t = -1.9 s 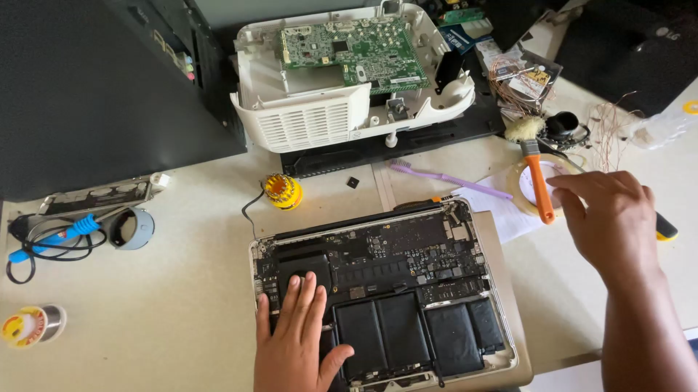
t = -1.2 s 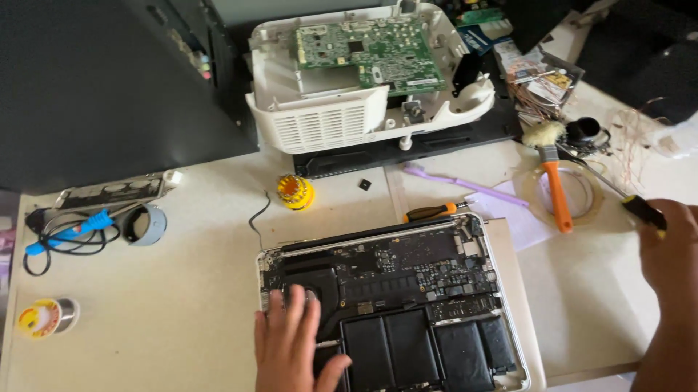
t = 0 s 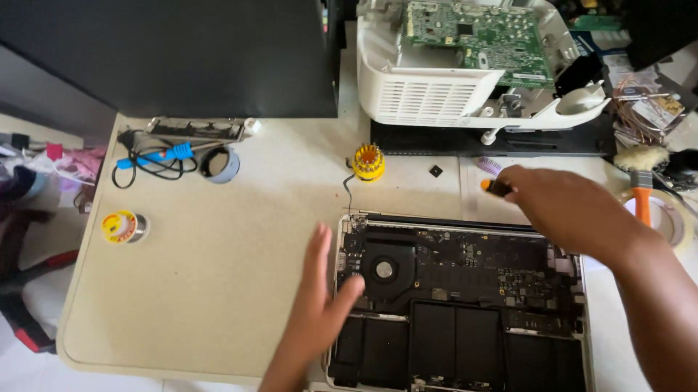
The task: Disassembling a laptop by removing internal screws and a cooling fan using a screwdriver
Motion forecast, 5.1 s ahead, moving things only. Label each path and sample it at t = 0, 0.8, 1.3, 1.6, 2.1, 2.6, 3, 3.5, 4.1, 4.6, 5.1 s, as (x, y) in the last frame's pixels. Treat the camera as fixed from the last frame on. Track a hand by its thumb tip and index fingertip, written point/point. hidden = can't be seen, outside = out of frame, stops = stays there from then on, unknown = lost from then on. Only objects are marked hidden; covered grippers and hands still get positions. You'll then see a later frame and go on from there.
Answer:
orange and black screwdriver: (506, 192) (427, 247) (404, 266) (400, 267) (398, 266) (395, 270) (393, 272) (355, 287) (347, 288) hidden hidden
left hand: (361, 280)/(323, 229) (382, 225)/(381, 198) (381, 266)/(384, 204) (374, 269)/(384, 206) (373, 263)/(383, 209) (374, 262)/(381, 209) (374, 264)/(383, 210) (376, 269)/(386, 210) (376, 266)/(387, 209) (375, 263)/(385, 207) (366, 260)/(386, 208)
right hand: (518, 198)/(507, 197) (433, 256)/(438, 235) (405, 277)/(419, 254) (402, 278)/(416, 256) (399, 276)/(413, 257) (396, 280)/(409, 259) (395, 283)/(405, 261) (368, 311)/(352, 278) (347, 297)/(333, 271) (376, 292)/(384, 305) (373, 292)/(372, 305)

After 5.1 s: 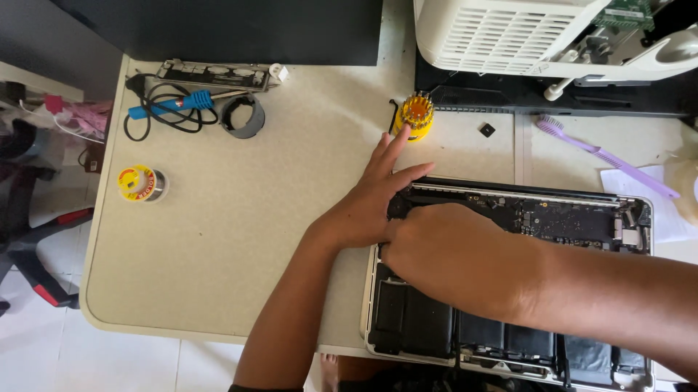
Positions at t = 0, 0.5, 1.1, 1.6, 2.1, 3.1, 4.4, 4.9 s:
orange and black screwdriver: hidden hidden hidden (415, 260) (416, 258) (418, 250) (424, 253) (429, 252)
left hand: (408, 224)/(435, 168) (410, 221)/(434, 168) (415, 245)/(435, 213) (409, 272)/(424, 250) (409, 270)/(422, 253) (414, 276)/(427, 245) (432, 279)/(419, 254) (423, 262)/(416, 248)
right hand: (422, 258)/(420, 272) (411, 264)/(403, 270) (373, 262)/(332, 262) (426, 271)/(410, 249) (422, 264)/(408, 246) (429, 296)/(415, 264) (421, 280)/(424, 242) (457, 280)/(417, 262)

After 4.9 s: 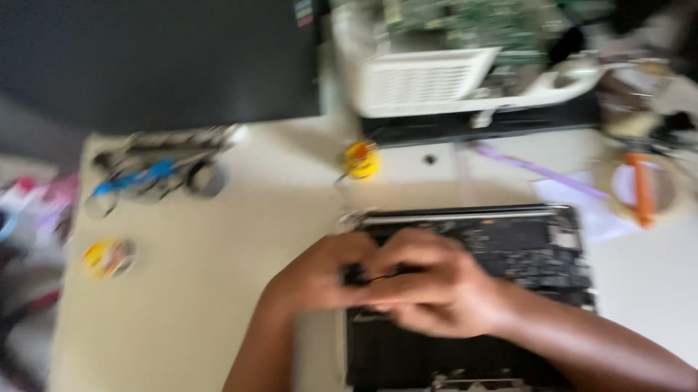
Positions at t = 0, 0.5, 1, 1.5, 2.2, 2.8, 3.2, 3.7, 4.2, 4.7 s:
orange and black screwdriver: (374, 286) (377, 286) (380, 285) (414, 240) (450, 193) (442, 194) (417, 188) (426, 186) (451, 175) (453, 172)
opened laptop: (469, 305) (469, 305) (469, 305) (471, 303) (522, 220) (513, 217) stops
left hand: (381, 294)/(374, 282) (385, 308)/(374, 285) (368, 297)/(379, 264) (382, 339)/(384, 310) (447, 268)/(406, 201) (420, 213)/(422, 203) (428, 213)/(408, 210) (418, 211)/(413, 209) (408, 206)/(416, 203) (411, 213)/(418, 206)
right hand: (393, 311)/(362, 298) (400, 298)/(374, 289) (403, 286)/(371, 279) (374, 300)/(355, 291) (455, 198)/(448, 177) (440, 205)/(443, 174) (414, 212)/(419, 159) (432, 193)/(421, 174) (434, 192)/(459, 139) (440, 186)/(472, 131)

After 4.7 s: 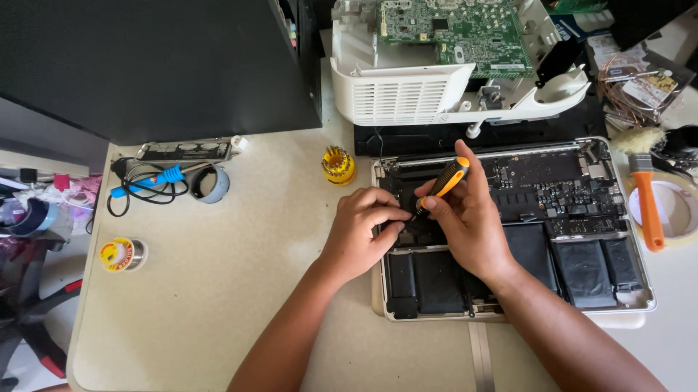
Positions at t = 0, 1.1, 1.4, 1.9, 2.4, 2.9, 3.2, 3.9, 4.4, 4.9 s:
orange and black screwdriver: (442, 185) (447, 188) (449, 187) (459, 185) (458, 186) (459, 184) (460, 185) (474, 181) (513, 210) (507, 215)
tiny dark screw: hidden (404, 224) (376, 219) (338, 213) (334, 219) (329, 224) (328, 219) (324, 207) stops
left hand: (400, 225)/(406, 218) (400, 224)/(400, 224) (322, 214)/(324, 216) (323, 216)/(328, 213) (321, 213)/(337, 214) (315, 210)/(322, 223) (331, 231)/(334, 224) (306, 193)/(313, 190) (415, 233)/(423, 185) (419, 227)/(412, 179)
right hand: (428, 199)/(461, 144) (434, 200)/(478, 142) (437, 198)/(481, 143) (450, 192)/(496, 141) (443, 193)/(489, 142) (446, 192)/(491, 142) (446, 193)/(491, 142) (459, 190)/(516, 140) (486, 216)/(536, 193) (488, 219)/(534, 205)

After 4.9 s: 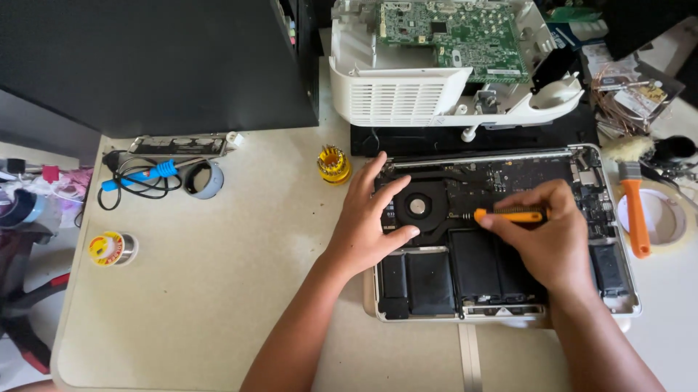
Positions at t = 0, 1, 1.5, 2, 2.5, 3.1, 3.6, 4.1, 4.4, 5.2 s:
orange and black screwdriver: (502, 217) (523, 207) (509, 201) (503, 145) (503, 144) (474, 166) (468, 171) stops
left hand: (415, 227)/(410, 179) (422, 221)/(428, 203) (410, 202)/(413, 188) (421, 217)/(423, 203) (413, 208)/(418, 204) (416, 218)/(421, 210) stops
right hand: (483, 220)/(528, 208) (510, 210)/(519, 200) (508, 209)/(520, 189) (525, 133)/(517, 123) (493, 160)/(538, 118) (469, 179)/(502, 140) (458, 181)/(487, 149) (466, 171)/(483, 145) (472, 174)/(473, 151) (485, 175)/(486, 147)

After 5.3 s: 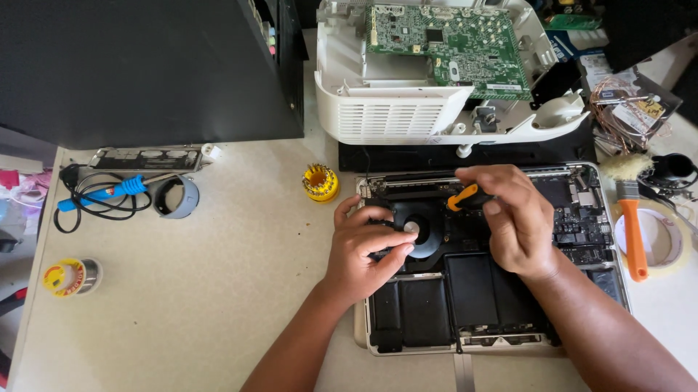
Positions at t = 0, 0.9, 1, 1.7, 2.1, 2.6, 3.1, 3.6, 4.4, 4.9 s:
orange and black screwdriver: (467, 198) (476, 195) (472, 203) (480, 191) (480, 189) (481, 189) (472, 194) (475, 196) stops
right hand: (490, 199)/(477, 177) (496, 203)/(494, 172) (477, 216)/(488, 184) (485, 199)/(510, 153) (498, 192)/(504, 159) (492, 199)/(517, 153) (478, 204)/(498, 167) (505, 197)/(491, 183) (505, 198)/(499, 169) (507, 198)/(489, 174)

